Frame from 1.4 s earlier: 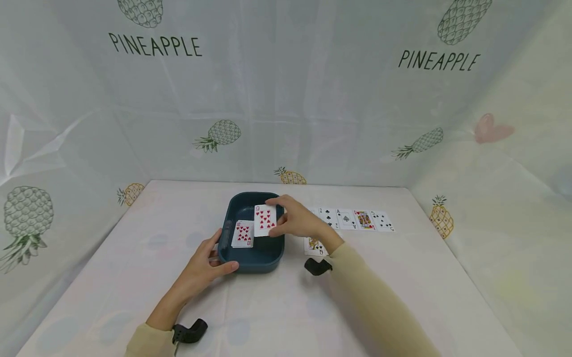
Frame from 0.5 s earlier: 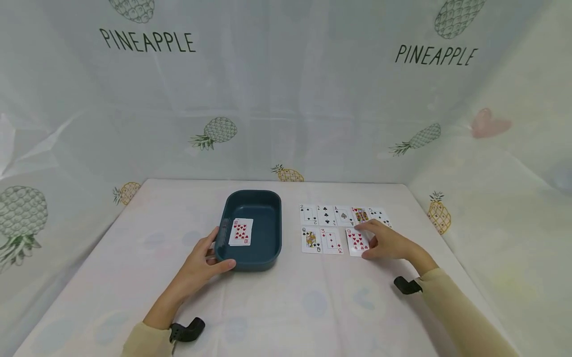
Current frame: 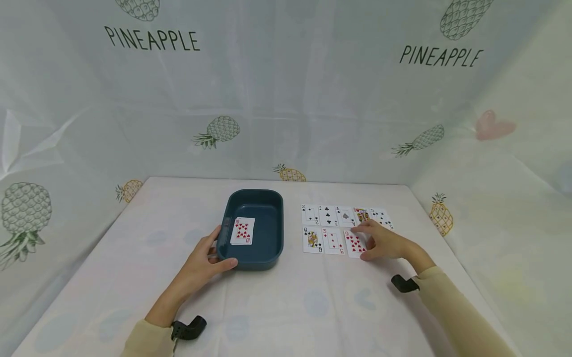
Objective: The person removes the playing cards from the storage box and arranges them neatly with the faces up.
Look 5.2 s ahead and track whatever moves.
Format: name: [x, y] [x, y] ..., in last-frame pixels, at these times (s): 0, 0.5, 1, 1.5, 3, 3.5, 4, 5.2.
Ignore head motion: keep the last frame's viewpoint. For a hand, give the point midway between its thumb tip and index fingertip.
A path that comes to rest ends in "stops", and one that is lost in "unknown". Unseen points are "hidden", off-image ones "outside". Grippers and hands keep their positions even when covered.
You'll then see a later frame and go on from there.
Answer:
ten of hearts card: [242, 230] [242, 230] [242, 230] [242, 230] [241, 232] [242, 227] [275, 220] [377, 241]
right hand: [359, 248] [358, 247] [348, 228] [249, 222] [239, 233] [239, 230] [275, 223] [380, 243]

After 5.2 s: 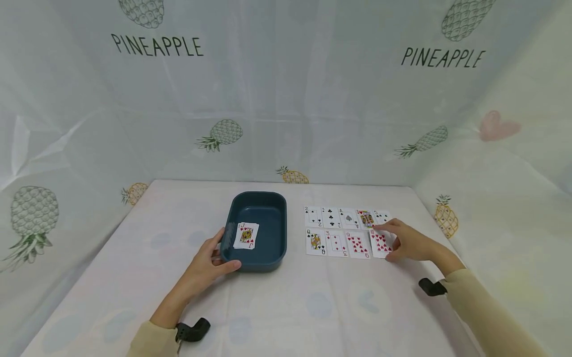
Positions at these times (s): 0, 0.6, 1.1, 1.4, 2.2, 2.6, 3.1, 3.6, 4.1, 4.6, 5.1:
red jack card: [246, 235] [246, 235] [246, 235] [246, 235] [246, 235] [246, 235] [246, 235] [247, 237] [247, 235] [247, 233] [259, 225]
right hand: [383, 246] [380, 249] [380, 249] [381, 250] [295, 214] [247, 227] [244, 237] [244, 239] [244, 238] [243, 236] [257, 228]

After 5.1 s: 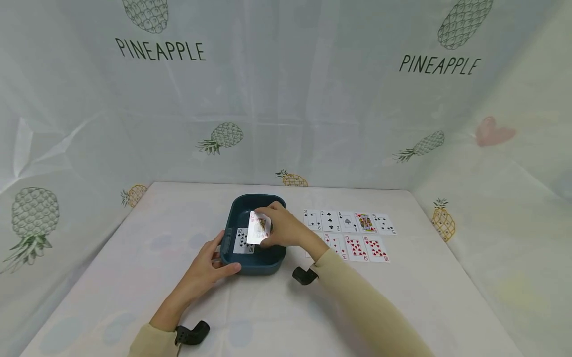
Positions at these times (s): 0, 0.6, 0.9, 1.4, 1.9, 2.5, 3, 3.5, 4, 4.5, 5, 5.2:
red jack card: [259, 228] [337, 231] [383, 245] [400, 249] stops
right hand: [257, 230] [339, 235] [386, 247] [402, 254] [400, 255] [401, 255] [403, 250] [339, 224] [252, 231] [243, 242] [245, 245] [244, 247]

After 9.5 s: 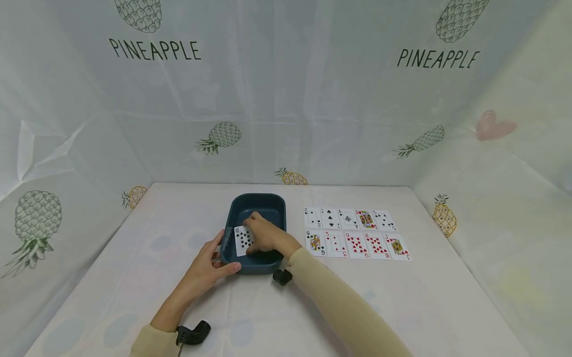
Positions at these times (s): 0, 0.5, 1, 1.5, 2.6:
black ten card: [244, 240] [245, 241] [279, 222] [363, 220] [419, 246]
right hand: [242, 241] [243, 242] [281, 224] [367, 223] [425, 251]

